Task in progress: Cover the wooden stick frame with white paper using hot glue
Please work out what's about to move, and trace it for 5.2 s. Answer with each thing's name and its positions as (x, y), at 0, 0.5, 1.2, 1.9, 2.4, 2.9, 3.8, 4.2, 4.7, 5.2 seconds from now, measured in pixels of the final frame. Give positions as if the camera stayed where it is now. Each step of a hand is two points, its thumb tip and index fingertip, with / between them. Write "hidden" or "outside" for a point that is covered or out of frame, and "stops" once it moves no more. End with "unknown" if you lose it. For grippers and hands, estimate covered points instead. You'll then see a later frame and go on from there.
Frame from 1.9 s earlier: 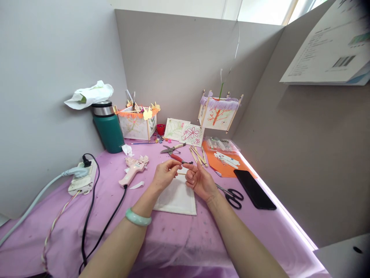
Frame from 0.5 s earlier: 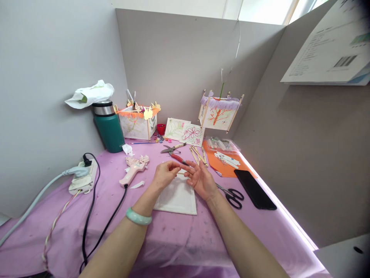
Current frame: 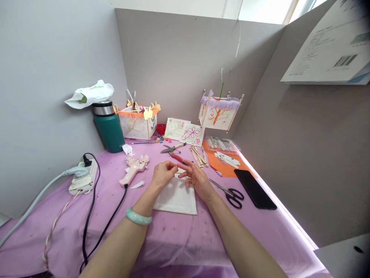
white paper-covered stick frame: (177, 195) (177, 195) (177, 195) (177, 195) (177, 195) (177, 195) (172, 199) (170, 193) (168, 199) (169, 199)
black-handled scissors: (229, 195) (229, 195) (229, 195) (229, 195) (229, 195) (229, 192) (240, 215) (251, 234) (231, 248) (224, 250)
left hand: (176, 167)/(177, 169) (174, 165)/(174, 167) (177, 162)/(178, 165) (172, 163)/(174, 166) (161, 169)/(158, 166) (160, 173)/(162, 168) (176, 169)/(183, 170) (184, 195)/(187, 196) (190, 215)/(194, 212) (186, 215)/(190, 217)
right hand: (192, 164)/(184, 160) (197, 161)/(186, 161) (197, 161)/(182, 164) (195, 163)/(181, 165) (204, 167)/(203, 166) (231, 196)/(228, 197) (247, 225)/(238, 220) (250, 245)/(247, 244) (223, 255)/(215, 244) (214, 251)/(213, 261)

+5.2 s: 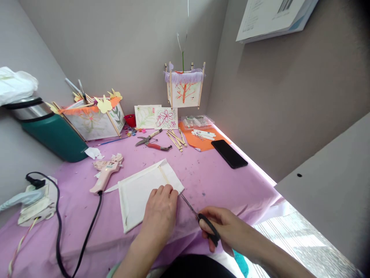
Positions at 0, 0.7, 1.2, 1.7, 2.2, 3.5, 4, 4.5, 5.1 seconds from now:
white paper-covered stick frame: (147, 192) (151, 197) (151, 196) (151, 196) (151, 196) (150, 198) (149, 198) (149, 199) (159, 206)
black-handled scissors: (201, 219) (205, 240) (200, 237) (198, 231) (198, 233) (190, 227) (189, 225) (182, 219) (184, 222)
left hand: (170, 199)/(176, 199) (179, 210)/(183, 205) (181, 205)/(186, 204) (181, 208)/(186, 206) (182, 207)/(186, 207) (180, 212)/(186, 211) (180, 212)/(186, 212) (180, 214)/(185, 213) (169, 182)/(173, 177)
right hand: (198, 221)/(199, 228) (198, 238)/(199, 245) (194, 236)/(193, 238) (192, 233)/(193, 239) (194, 235)/(193, 236) (186, 229)/(186, 230) (186, 223)/(187, 232) (183, 216)/(183, 225) (180, 221)/(182, 223)

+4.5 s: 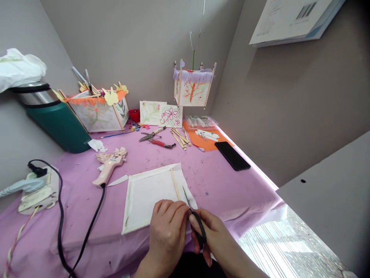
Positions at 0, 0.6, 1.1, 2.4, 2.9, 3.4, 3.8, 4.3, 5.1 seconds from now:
white paper-covered stick frame: (154, 195) (165, 202) (157, 200) (152, 201) stops
black-handled scissors: (194, 215) (193, 218) (192, 219) (191, 207) (190, 207) (190, 206) (187, 201) (187, 200) (185, 195)
left hand: (185, 211)/(191, 211) (175, 179)/(179, 174) (171, 170)/(172, 169) (170, 165)/(174, 161) stops
right hand: (188, 213)/(187, 222) (185, 218)/(185, 220) (185, 219)/(185, 222) (184, 210)/(184, 211) (184, 209)/(183, 210) (183, 209)/(183, 209) (180, 203)/(181, 204) (183, 204)/(181, 201) (180, 197)/(180, 197)

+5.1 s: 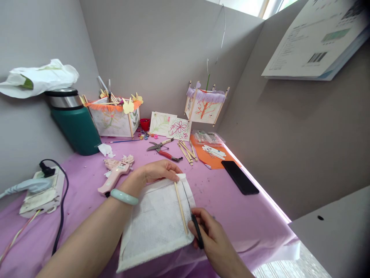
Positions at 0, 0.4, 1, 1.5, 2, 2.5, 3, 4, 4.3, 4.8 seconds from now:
white paper-covered stick frame: (157, 220) (156, 221) (155, 221) (156, 222) (156, 222) (156, 222) (156, 222) (156, 221) (154, 213) (157, 206)
black-handled scissors: (193, 217) (193, 217) (192, 218) (190, 210) (190, 210) (190, 211) (189, 210) (188, 204) (203, 189) (213, 185)
left hand: (180, 182)/(184, 179) (181, 176)/(182, 179) (180, 178)/(177, 179) (180, 179)/(177, 179) (181, 178)/(176, 180) (181, 179)/(175, 181) (179, 179)/(175, 180) (178, 178)/(174, 180) (177, 169)/(175, 172) (172, 173)/(173, 168)
right hand: (189, 219)/(187, 218) (188, 220)/(185, 217) (187, 222)/(184, 220) (185, 211)/(182, 210) (186, 212)/(183, 210) (184, 210)/(181, 208) (185, 209)/(182, 208) (185, 206)/(183, 204) (207, 198)/(207, 184) (216, 190)/(216, 187)

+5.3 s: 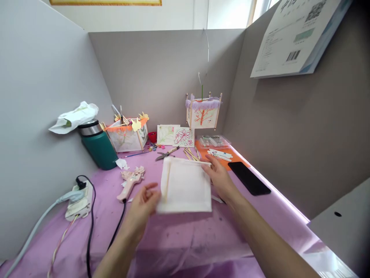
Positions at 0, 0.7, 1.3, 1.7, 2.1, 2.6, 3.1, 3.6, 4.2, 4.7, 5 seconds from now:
white paper-covered stick frame: (185, 186) (186, 215) (181, 206) (181, 206) (180, 204) (180, 202) (179, 202) (180, 207) stops
left hand: (161, 190)/(158, 183) (164, 198)/(167, 195) (157, 212)/(158, 212) (154, 237)/(164, 233) (158, 232)/(162, 231) (159, 224)/(160, 225) (159, 221)/(162, 222) (155, 205)/(158, 206) (180, 172)/(179, 172) (180, 172)/(180, 172) (177, 171)/(180, 172)
right hand: (202, 162)/(205, 152) (225, 190)/(225, 190) (214, 222)/(208, 220) (213, 230)/(205, 227) (210, 222)/(208, 228) (208, 215)/(209, 220) (202, 210)/(205, 210) (207, 199)/(208, 204) (185, 172)/(182, 174) (185, 175)/(179, 171) (185, 175)/(179, 171)

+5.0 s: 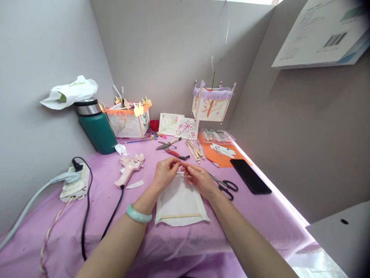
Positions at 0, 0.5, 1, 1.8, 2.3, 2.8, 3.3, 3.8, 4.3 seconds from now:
left hand: (179, 163)/(182, 164) (182, 163)/(182, 162) (179, 161)/(181, 163) (187, 165)/(182, 173) (189, 165)/(184, 174) (188, 166)/(189, 177) (188, 165)/(185, 163) (182, 161)/(180, 164) (181, 164)/(184, 162)
right hand: (188, 168)/(181, 163) (190, 166)/(182, 163) (190, 165)/(182, 162) (186, 167)/(186, 167) (188, 167)/(188, 171) (189, 165)/(188, 168) (191, 164)/(186, 164) stops

